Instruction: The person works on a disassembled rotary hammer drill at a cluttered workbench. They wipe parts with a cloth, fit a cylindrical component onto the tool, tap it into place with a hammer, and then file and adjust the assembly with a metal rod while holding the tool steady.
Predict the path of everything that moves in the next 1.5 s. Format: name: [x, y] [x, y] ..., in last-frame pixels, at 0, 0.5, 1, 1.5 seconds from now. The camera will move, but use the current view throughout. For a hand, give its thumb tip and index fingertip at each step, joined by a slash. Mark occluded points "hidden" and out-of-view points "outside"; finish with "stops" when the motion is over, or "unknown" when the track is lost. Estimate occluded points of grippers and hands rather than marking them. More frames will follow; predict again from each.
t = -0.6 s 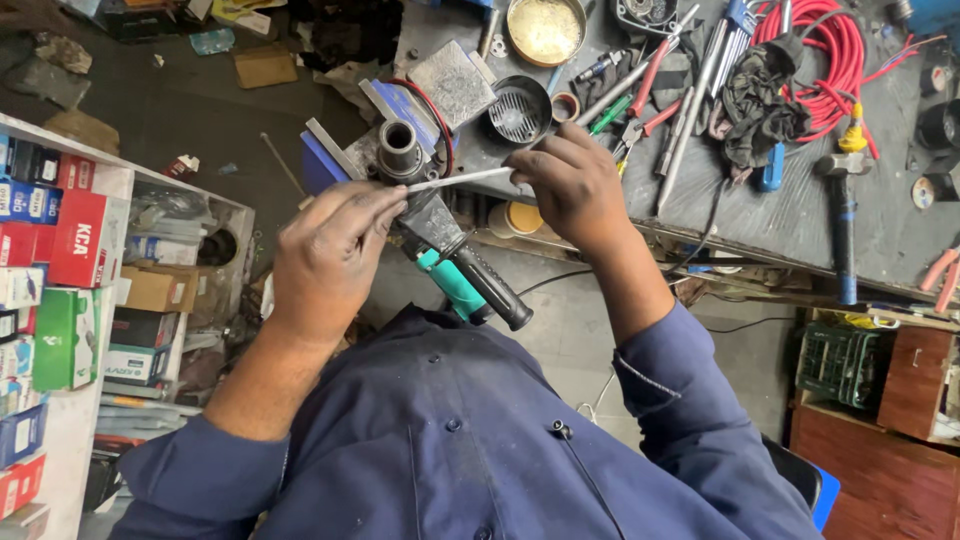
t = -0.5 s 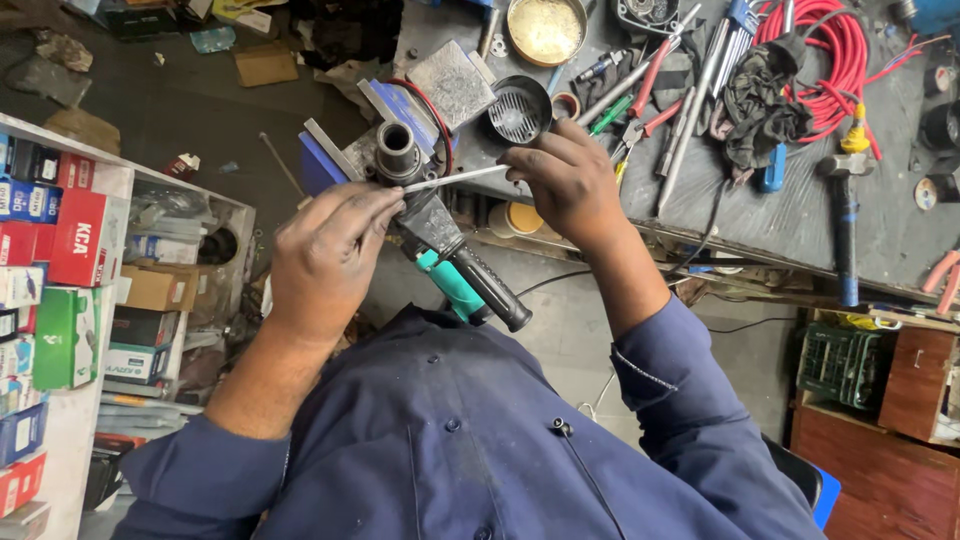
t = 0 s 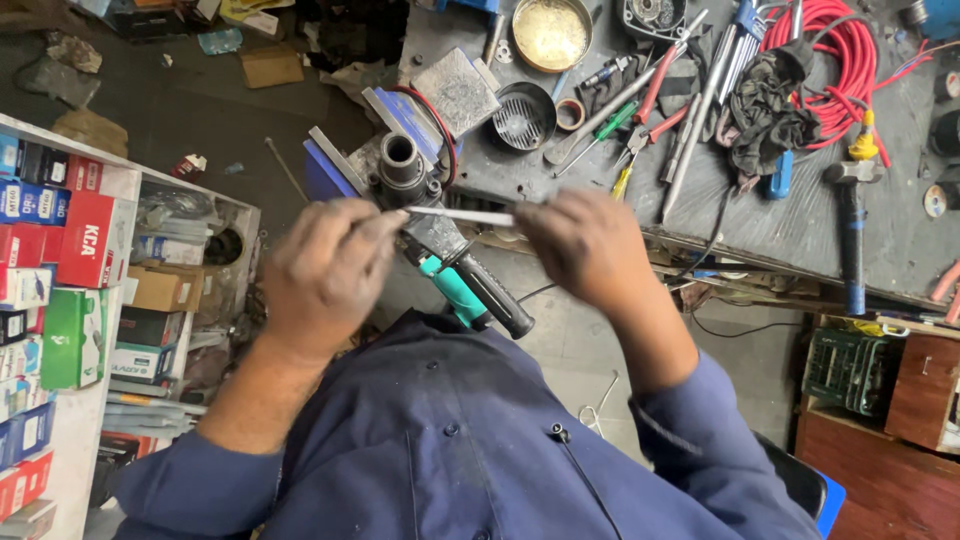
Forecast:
long silver hex key rod: [466, 214] [308, 223] [315, 149] [467, 293]
left hand: [385, 227]/[395, 213] [326, 207]/[299, 182] [307, 131]/[338, 145] [446, 298]/[436, 290]
right hand: [519, 229]/[515, 211] [481, 336]/[466, 321] [464, 339]/[448, 329] [488, 318]/[492, 274]

